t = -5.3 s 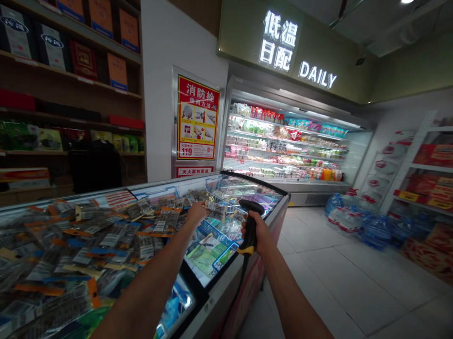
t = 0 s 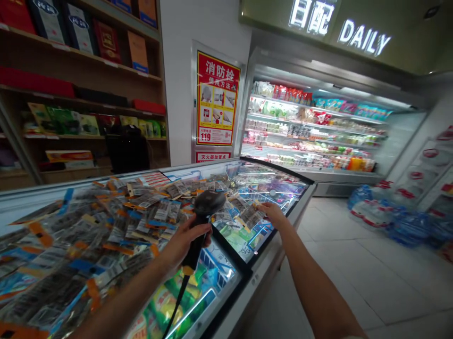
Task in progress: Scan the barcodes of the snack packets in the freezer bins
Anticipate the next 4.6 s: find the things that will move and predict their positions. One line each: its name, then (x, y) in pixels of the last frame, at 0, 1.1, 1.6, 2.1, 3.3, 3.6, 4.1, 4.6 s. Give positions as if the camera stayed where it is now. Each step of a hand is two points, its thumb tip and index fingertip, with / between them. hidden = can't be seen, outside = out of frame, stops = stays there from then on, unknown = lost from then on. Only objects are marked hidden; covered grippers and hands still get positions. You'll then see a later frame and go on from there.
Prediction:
black and yellow barcode scanner: (200, 229) (233, 226) (235, 228) (226, 224) (221, 220) (219, 217) (217, 217) (226, 205)
clear snack packet with tan edge: (249, 217) hidden (260, 198) (259, 195) (272, 201) (275, 203) (275, 203) hidden
clear snack packet with tan edge: hidden hidden hidden hidden hidden hidden (244, 212) (257, 192)
left hand: (213, 223)/(210, 225) (243, 218)/(240, 227) (246, 224)/(238, 233) (237, 214)/(234, 222) (231, 209)/(230, 217) (230, 206)/(227, 216) (228, 208)/(226, 219) (237, 199)/(232, 206)

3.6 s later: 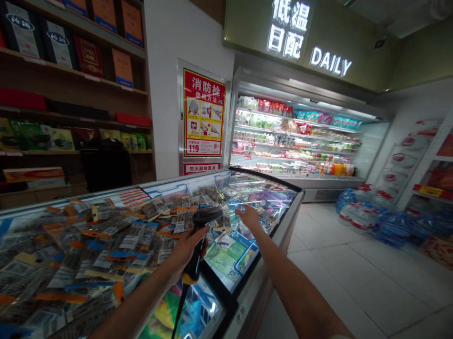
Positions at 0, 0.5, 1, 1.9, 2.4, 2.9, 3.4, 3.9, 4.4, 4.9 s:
black and yellow barcode scanner: (198, 240) (196, 240) (207, 224) (220, 231) (212, 226) (207, 231) (209, 236) (210, 233) (212, 229) (209, 227)
clear snack packet with tan edge: hidden (231, 229) (245, 205) (247, 203) (248, 206) (243, 203) (244, 205) (245, 205) (243, 206) (242, 206)
left hand: (210, 226)/(209, 237) (209, 228)/(208, 241) (219, 217)/(214, 225) (232, 231)/(225, 239) (223, 233)/(219, 234) (221, 222)/(219, 233) (222, 221)/(221, 227) (218, 215)/(221, 223) (218, 210)/(222, 217) (216, 210)/(219, 217)
right hand: (240, 210)/(245, 204) (232, 222)/(236, 216) (251, 205)/(253, 205) (254, 206)/(256, 205) (253, 206)/(255, 206) (247, 209)/(248, 207) (245, 212)/(248, 208) stops

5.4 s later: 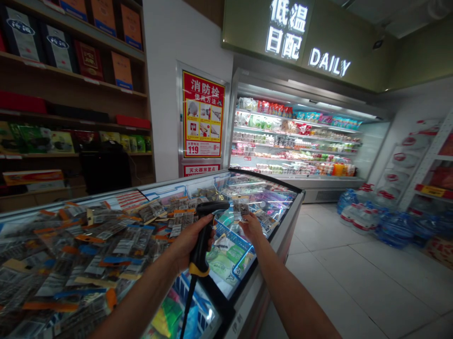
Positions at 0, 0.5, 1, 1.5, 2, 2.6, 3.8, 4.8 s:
black and yellow barcode scanner: (203, 235) (205, 237) (191, 231) (174, 238) (179, 239) (192, 243) (181, 239) (190, 244)
clear snack packet with tan edge: (241, 209) (241, 209) (251, 210) (255, 217) (255, 217) hidden hidden hidden
clear snack packet with orange edge: hidden hidden hidden (202, 222) (224, 219) (239, 209) (251, 211) hidden
left hand: (213, 217)/(215, 224) (215, 218)/(217, 225) (202, 214)/(202, 223) (188, 218)/(186, 232) (194, 219)/(192, 230) (204, 222)/(206, 230) (195, 220)/(193, 233) (204, 223)/(205, 233)
right hand: (243, 216)/(246, 212) (243, 216)/(246, 212) (255, 213)/(259, 207) (203, 226)/(214, 224) (231, 222)/(235, 218) (236, 219)/(241, 217) (247, 209)/(250, 205) (232, 219)/(237, 219)

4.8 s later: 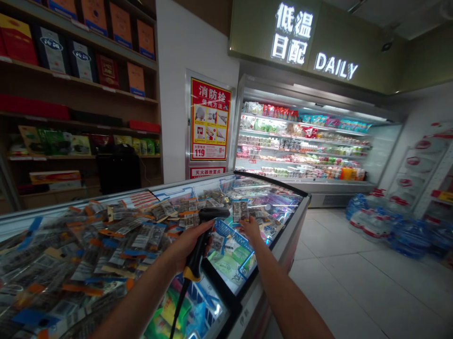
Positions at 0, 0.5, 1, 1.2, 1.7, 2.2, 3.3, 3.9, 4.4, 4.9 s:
black and yellow barcode scanner: (201, 240) (199, 237) (198, 235) (198, 233) (194, 233) (188, 235) (190, 246) (187, 247) (200, 228) (208, 240)
clear snack packet with barcode label: (240, 211) (238, 211) (237, 212) (238, 211) (257, 213) (263, 222) hidden hidden hidden hidden
clear snack packet with barcode label: (217, 242) (217, 242) (217, 242) (217, 242) (217, 242) (217, 242) hidden hidden (238, 209) (244, 213)
left hand: (214, 221)/(214, 231) (211, 218)/(211, 228) (212, 217)/(213, 225) (211, 217)/(212, 225) (206, 216)/(204, 227) (201, 219)/(200, 230) (206, 225)/(206, 234) (203, 225)/(203, 235) (208, 213)/(208, 223) (218, 223)/(220, 231)
right hand: (238, 220)/(243, 220) (237, 221)/(240, 218) (236, 222)/(239, 219) (237, 221)/(241, 219) (256, 217)/(258, 215) (226, 229)/(231, 226) unknown

